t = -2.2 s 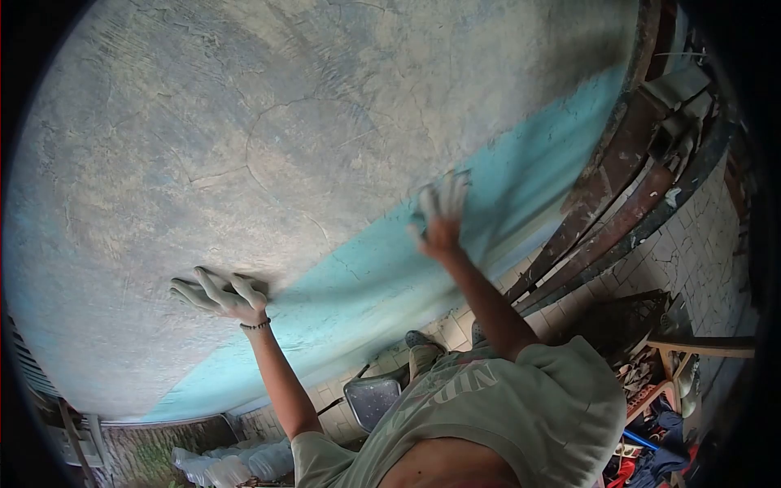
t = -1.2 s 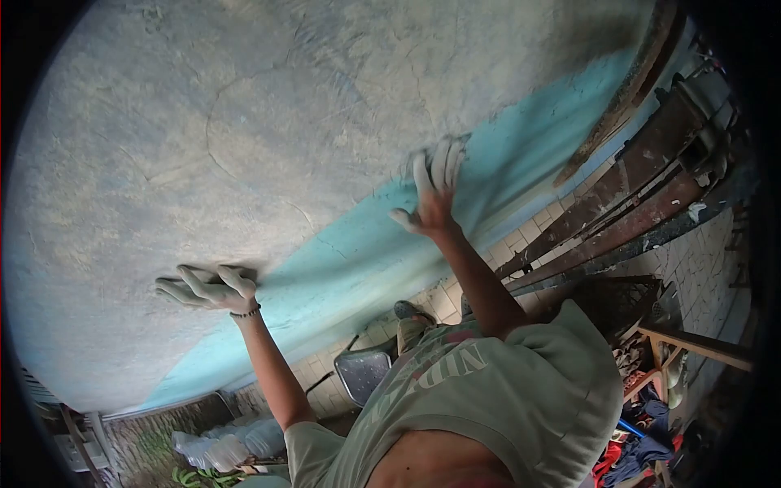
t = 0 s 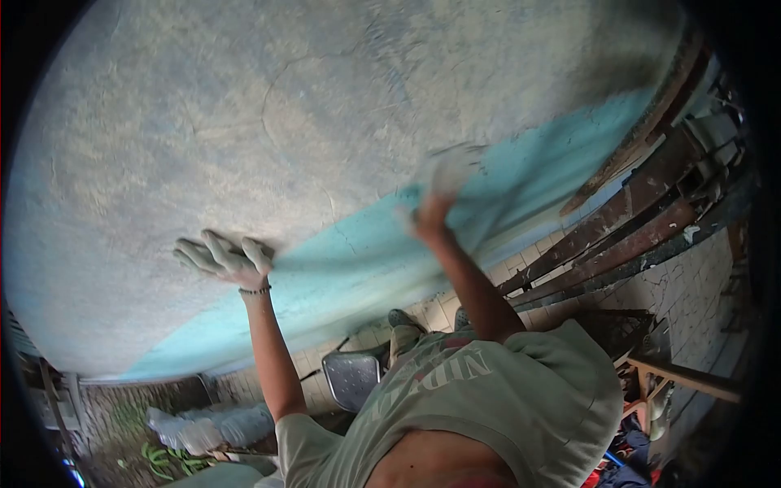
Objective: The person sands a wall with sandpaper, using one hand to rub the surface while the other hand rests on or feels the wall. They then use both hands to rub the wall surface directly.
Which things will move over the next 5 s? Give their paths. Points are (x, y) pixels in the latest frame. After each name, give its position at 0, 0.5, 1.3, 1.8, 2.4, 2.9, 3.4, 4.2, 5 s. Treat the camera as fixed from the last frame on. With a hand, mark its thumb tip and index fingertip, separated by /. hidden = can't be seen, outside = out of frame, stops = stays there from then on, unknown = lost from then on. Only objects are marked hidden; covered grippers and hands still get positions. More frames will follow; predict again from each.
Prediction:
dark grey sandpaper sheet: (451, 162) (378, 223) (452, 182) (416, 205) (33, 210) (61, 287) (28, 297) hidden hidden
left hand: (244, 238)/(202, 230) (247, 248)/(212, 234) (249, 273)/(241, 266) (212, 297)/(185, 293) (216, 297)/(189, 294) (218, 293)/(195, 289) (218, 291)/(196, 286) (215, 296)/(190, 292) (162, 277)/(132, 269)
right hand: (398, 201)/(436, 159) (348, 258)/(356, 218) (424, 193)/(467, 168) (391, 223)/(415, 195) (78, 221)/(27, 217) (88, 293)/(55, 288) (64, 301)/(39, 315) unknown

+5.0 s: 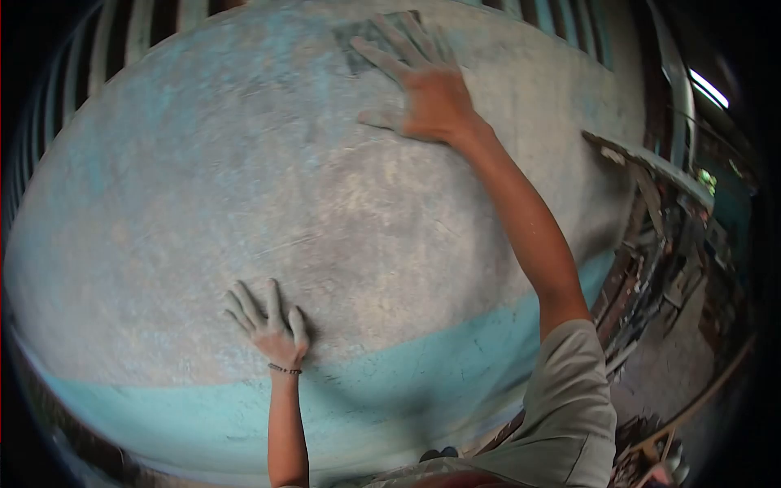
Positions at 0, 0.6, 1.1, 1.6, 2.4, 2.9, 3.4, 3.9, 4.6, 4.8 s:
dark grey sandpaper sheet: (381, 41) (432, 33) (400, 28) (327, 55) (129, 112) (113, 134) (114, 131) (91, 130) (105, 232) (147, 256)
left hand: (290, 308)/(267, 279) (288, 313)/(269, 283) (290, 312)/(272, 282) (290, 314)/(271, 284) (290, 319)/(272, 287) (287, 324)/(268, 291) (269, 331)/(247, 297) (266, 343)/(249, 309) (237, 354)/(211, 327) (176, 337)/(140, 319)
right hand: (374, 97)/(384, 38) (412, 92)/(409, 33) (381, 85)/(384, 18) (319, 117)/(290, 58) (146, 182)/(109, 156) (130, 200)/(101, 162) (125, 211)/(105, 173) (92, 202)/(74, 164) (134, 281)/(102, 254) (182, 298)/(141, 264)

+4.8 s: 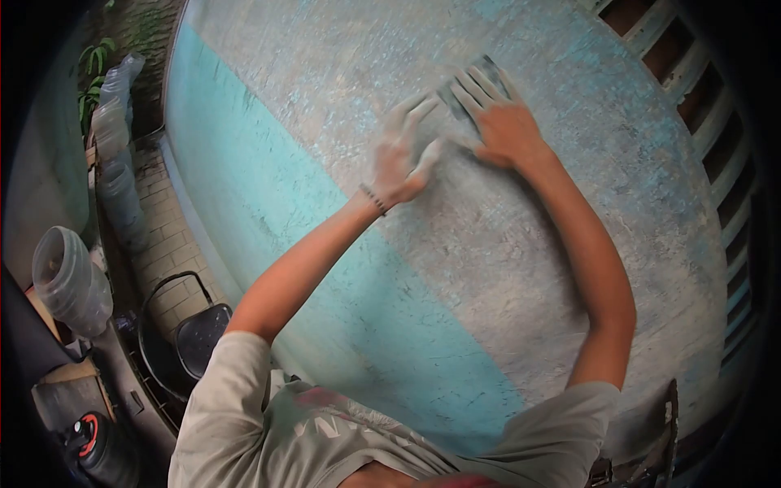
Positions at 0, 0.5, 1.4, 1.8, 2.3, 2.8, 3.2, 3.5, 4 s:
dark grey sandpaper sheet: (473, 87) (509, 134) (343, 140) (320, 145) (334, 183) (356, 202) (364, 210) (388, 256) (407, 276)
left hand: (438, 142)/(434, 100) (515, 180)/(532, 142) (351, 161)/(340, 135) (329, 155)/(316, 138) (349, 205)/(336, 179) (368, 231)/(353, 200) (378, 242)/(362, 210) (394, 287)/(387, 251) (413, 306)/(405, 272)
right hand: (453, 133)/(459, 81) (642, 181)/(642, 162) (558, 262)/(574, 240) (555, 286)/(572, 265) (561, 299)/(577, 280) (570, 301)/(585, 284) (573, 307)/(587, 291) (574, 312)/(586, 297) (574, 320)/(585, 307)

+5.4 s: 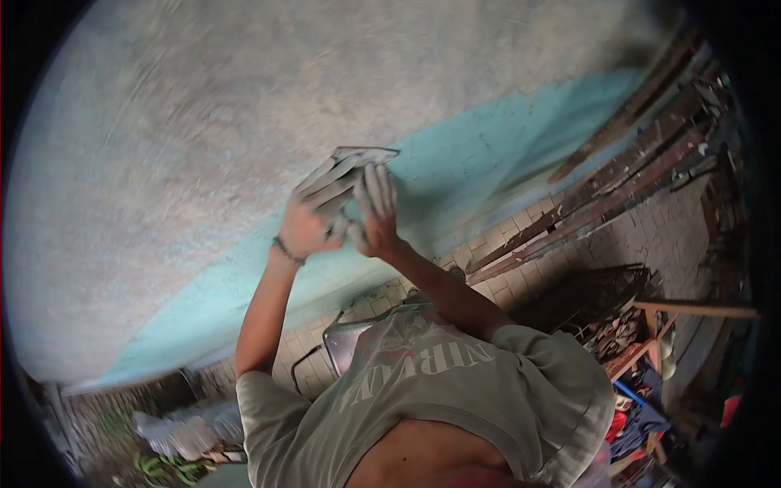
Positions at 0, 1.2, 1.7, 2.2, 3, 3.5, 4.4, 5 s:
dark grey sandpaper sheet: (365, 160) (539, 91) (521, 98) (539, 94) (549, 88) (550, 93) (552, 103) outside
left hand: (340, 208)/(353, 190) (329, 140)/(304, 101) (341, 129)/(310, 90) (338, 127)/(309, 90) (328, 129)/(304, 92) (331, 125)/(305, 91) (326, 132)/(306, 95) (326, 130)/(304, 93)
right hand: (349, 220)/(356, 179) (522, 98)/(537, 85) (503, 107)/(516, 92) (524, 104)/(537, 88) (531, 98)/(546, 87) (534, 95)/(556, 89) (535, 103)/(557, 95) (575, 6)/outside

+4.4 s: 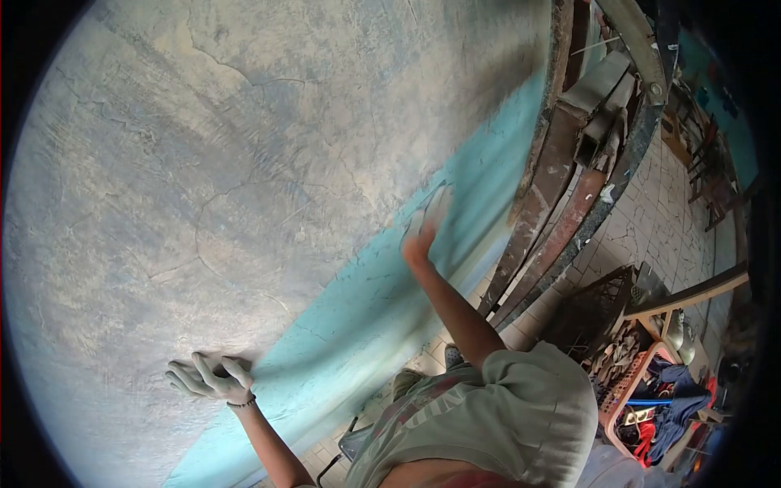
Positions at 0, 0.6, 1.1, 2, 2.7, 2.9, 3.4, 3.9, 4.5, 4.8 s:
dark grey sandpaper sheet: (430, 205) (410, 41) (357, 27) (332, 78) (411, 22) (298, 23) hidden hidden hidden hidden
right hand: (410, 217)/(432, 191) (391, 88)/(406, 60) (347, 49)/outside (334, 91)/(359, 32) (370, 65)/(383, 37) (271, 82)/(289, 8) outside outside unknown

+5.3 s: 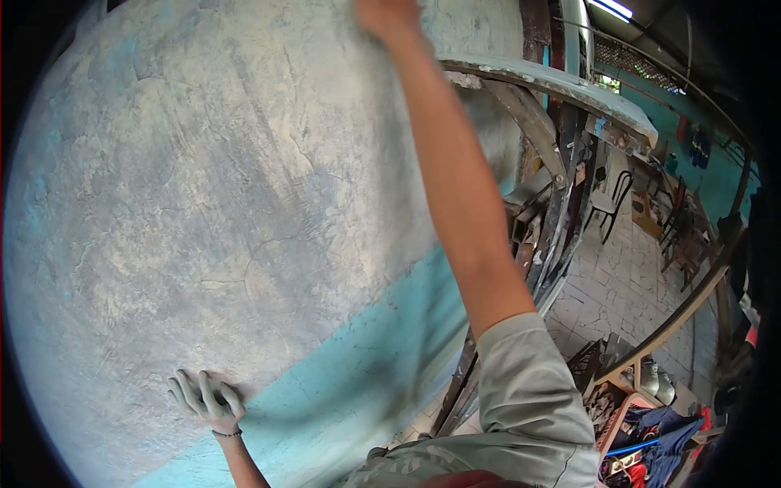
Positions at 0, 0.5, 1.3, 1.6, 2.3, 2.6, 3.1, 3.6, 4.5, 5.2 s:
dark grey sandpaper sheet: hidden (361, 7) (401, 15) (400, 16) (408, 14) (396, 12) (394, 12) (374, 6) hidden hidden
right hand: outside/(371, 12) (305, 12)/(346, 29) (327, 8)/(368, 33) (338, 17)/(365, 44) (325, 5)/(358, 29) (335, 20)/(373, 20) (330, 14)/(393, 8) outside (349, 0)/(367, 6) outside

